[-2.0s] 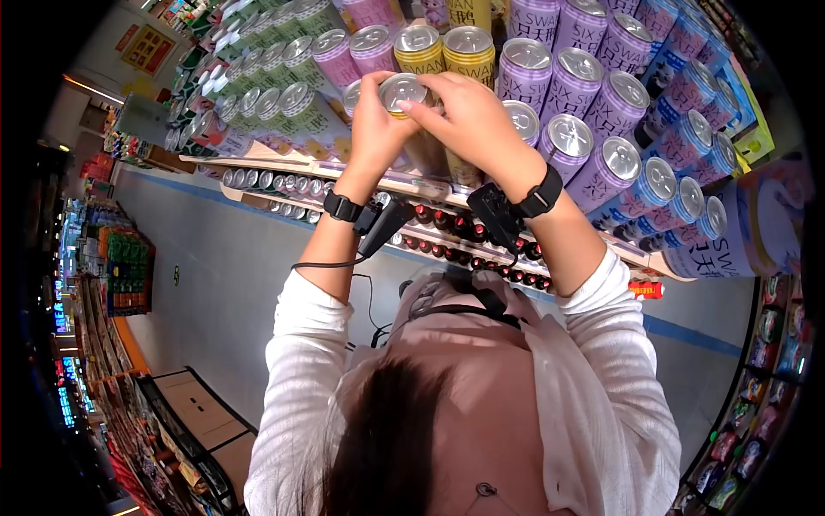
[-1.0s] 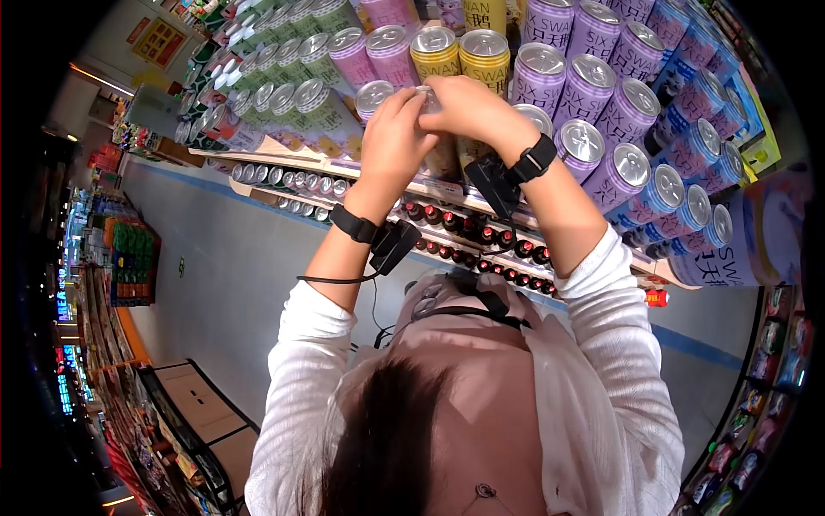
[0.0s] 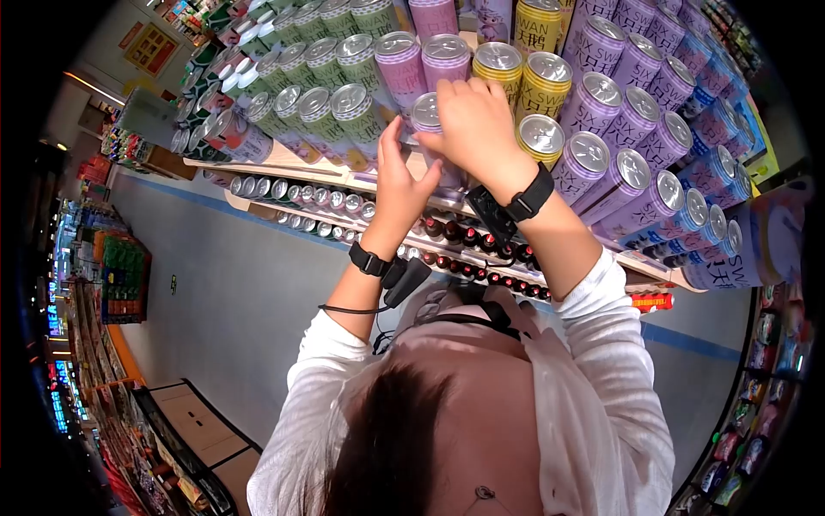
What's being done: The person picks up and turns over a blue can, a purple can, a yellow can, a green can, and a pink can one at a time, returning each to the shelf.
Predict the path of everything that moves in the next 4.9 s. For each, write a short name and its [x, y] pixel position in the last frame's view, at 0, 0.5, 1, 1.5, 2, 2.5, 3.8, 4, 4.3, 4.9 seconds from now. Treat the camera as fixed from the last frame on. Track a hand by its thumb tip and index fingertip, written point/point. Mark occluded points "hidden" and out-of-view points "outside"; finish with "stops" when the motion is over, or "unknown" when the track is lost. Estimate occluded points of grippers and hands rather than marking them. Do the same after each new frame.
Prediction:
tall pink can: [433, 132] [414, 152] [366, 177] [338, 216] [318, 235] [285, 248] [284, 235] [318, 214] [324, 223] [336, 209]
left hand: [439, 163]/[399, 119] [409, 182]/[385, 131] [385, 241]/[362, 156] [357, 299]/[349, 228] [312, 314]/[346, 249] [253, 302]/[328, 287] [264, 297]/[320, 270] [323, 288]/[330, 234] [326, 303]/[335, 236] [346, 278]/[332, 226]
right hand: [427, 134]/[445, 97] [403, 146]/[416, 107] [297, 173]/[337, 102] [293, 220]/[333, 157] [280, 244]/[297, 195] [259, 254]/[272, 201] [258, 238]/[283, 186] [283, 220]/[314, 177] [274, 256]/[302, 194] [281, 227]/[323, 177]

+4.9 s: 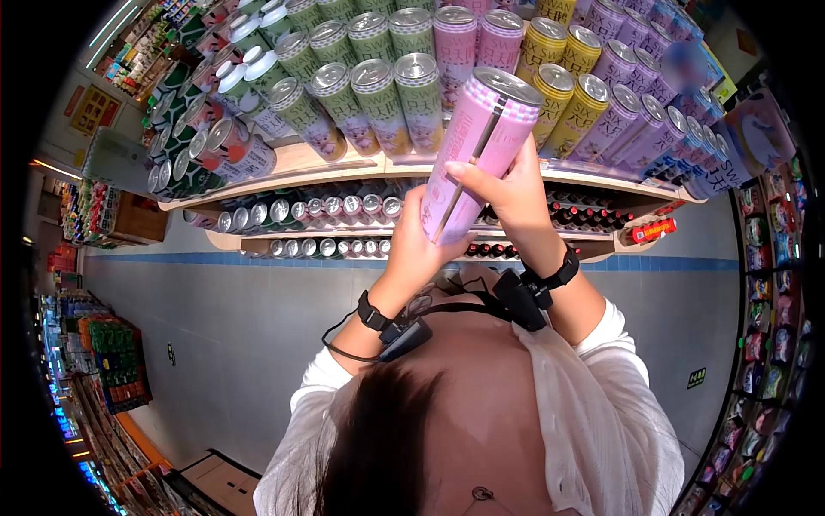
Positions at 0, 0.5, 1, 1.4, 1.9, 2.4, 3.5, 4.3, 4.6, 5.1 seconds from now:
tall pink can: [474, 157] [479, 191] [473, 202] [492, 111] [500, 90] [498, 98] [501, 104] [499, 104] [502, 104] [511, 104]
left hand: [472, 242]/[439, 191] [453, 224]/[436, 162] [488, 227]/[494, 140] [534, 98]/[488, 61] [533, 72]/[493, 46] [531, 84]/[492, 60] [529, 113]/[498, 82] [528, 122]/[495, 93] [522, 128]/[486, 93] [453, 154]/[422, 131]
right hand: [452, 168]/[478, 116] [483, 201]/[454, 151] [479, 238]/[453, 156] [543, 148]/[538, 120] [596, 110]/[581, 97] [597, 99]/[583, 90] [514, 96]/[496, 64] [516, 98]/[498, 62] [515, 95]/[499, 56] [415, 105]/[427, 56]

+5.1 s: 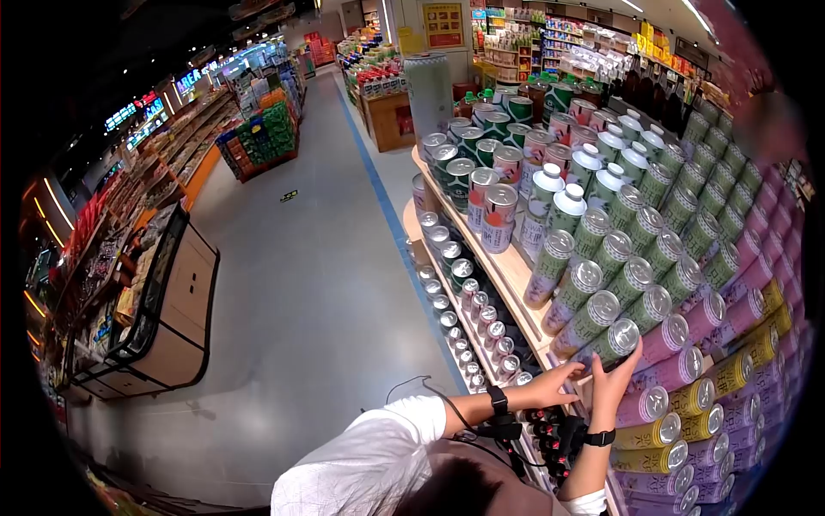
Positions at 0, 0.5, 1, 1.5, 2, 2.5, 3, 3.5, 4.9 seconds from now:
tall green can: [606, 350] [609, 357] [583, 364] [544, 361] [542, 355] [550, 342] [531, 334] [528, 335] [588, 350]
left hand: [576, 399]/[583, 367] [556, 381]/[570, 350] [531, 396]/[568, 362] [503, 385]/[543, 378] [485, 372]/[525, 376] [501, 372]/[533, 352] [465, 358]/[514, 357] [481, 363]/[519, 337] [580, 371]/[622, 338]
right hand: [598, 353]/[638, 335] [597, 348]/[628, 351] [559, 345]/[609, 346] [584, 353]/[583, 332] [585, 349]/[573, 319] [554, 325]/[579, 328] [531, 327]/[553, 304] [495, 326]/[552, 311] [546, 362]/[599, 346]

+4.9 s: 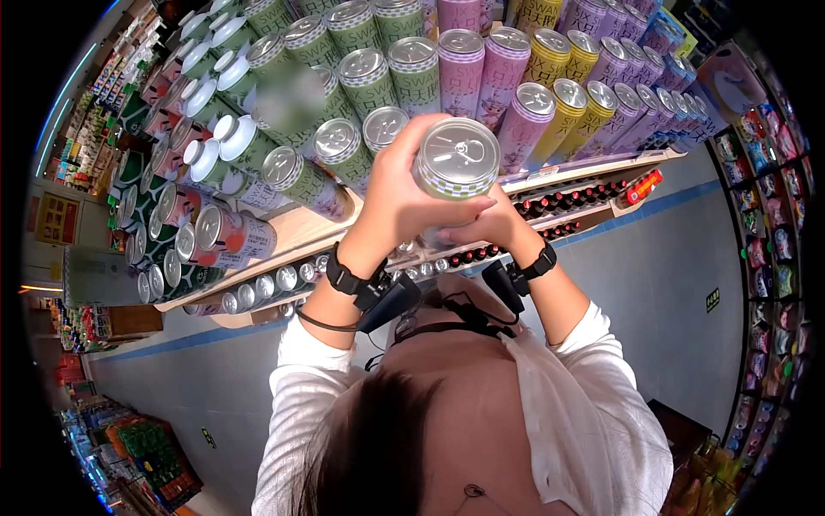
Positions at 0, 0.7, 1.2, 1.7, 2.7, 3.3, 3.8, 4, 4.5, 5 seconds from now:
tall green can: [454, 181] [445, 103] [441, 111] [439, 117] stops
tall green can: [385, 133] [385, 133] [385, 133] [385, 133] [385, 133] [387, 150] [389, 151] [417, 153] [420, 141] [441, 159]
left hand: [480, 201]/[452, 122] [438, 123]/[439, 78] [433, 132]/[437, 91] [432, 138]/[436, 95] [409, 191]/[393, 162] [385, 207]/[370, 180] [392, 229]/[361, 172] [419, 234]/[384, 163] [446, 215]/[418, 155] [425, 264]/[442, 194]
right hand: [441, 238]/[439, 153] [422, 146]/[446, 111] [425, 161]/[443, 119] [425, 173]/[443, 125] [434, 164]/[458, 104] [380, 162]/[375, 112] [374, 166]/[366, 108] [361, 166]/[385, 52] [386, 148]/[412, 89] [444, 148]/[399, 111]

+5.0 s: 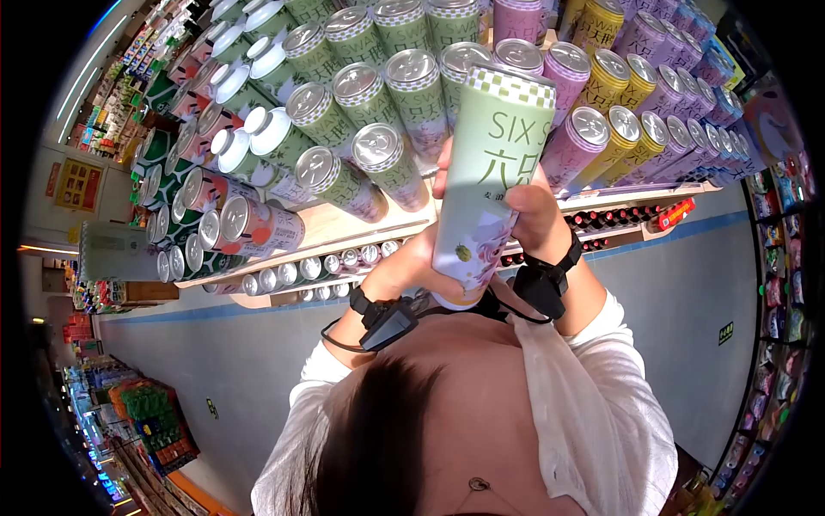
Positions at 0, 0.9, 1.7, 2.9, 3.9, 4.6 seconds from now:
tall green can: [490, 184] [487, 176] [493, 213] [457, 207] [444, 154] [445, 159]
left hand: [461, 294]/[485, 219] [472, 284]/[465, 199] [467, 277]/[434, 140] [465, 245]/[462, 150] [445, 165]/[433, 102] [445, 169]/[437, 116]
right hand: [504, 191]/[454, 134] [510, 195]/[448, 147] [493, 272]/[453, 183] [450, 249]/[450, 172] [446, 220]/[458, 204] [438, 220]/[451, 199]

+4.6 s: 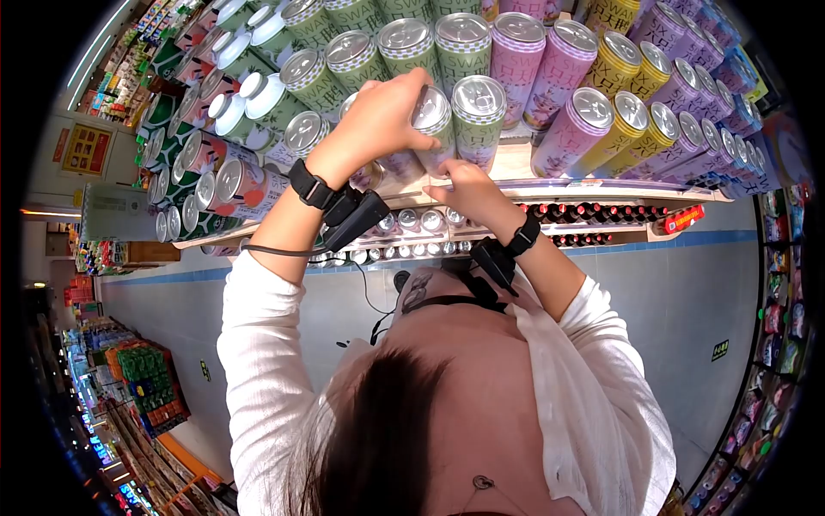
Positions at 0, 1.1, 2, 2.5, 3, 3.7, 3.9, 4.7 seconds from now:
tall green can: [434, 129] [416, 122] stops
tall green can: [398, 161] [381, 133] [352, 140] [374, 149] [344, 144] [329, 175] [333, 188] [347, 149]
left hand: [432, 139]/[428, 85] [379, 146]/[361, 86] [312, 152]/[285, 43] [335, 203]/[322, 101] [343, 162]/[313, 122] [237, 216]/[307, 116] [200, 223]/[280, 101] [331, 137]/[282, 91]
right hand: [426, 192]/[443, 172] [419, 194]/[430, 175] [354, 229]/[359, 148] [376, 244]/[337, 187] [344, 224]/[359, 162] [359, 278]/[344, 206] [384, 285]/[356, 220] [372, 219]/[376, 171]

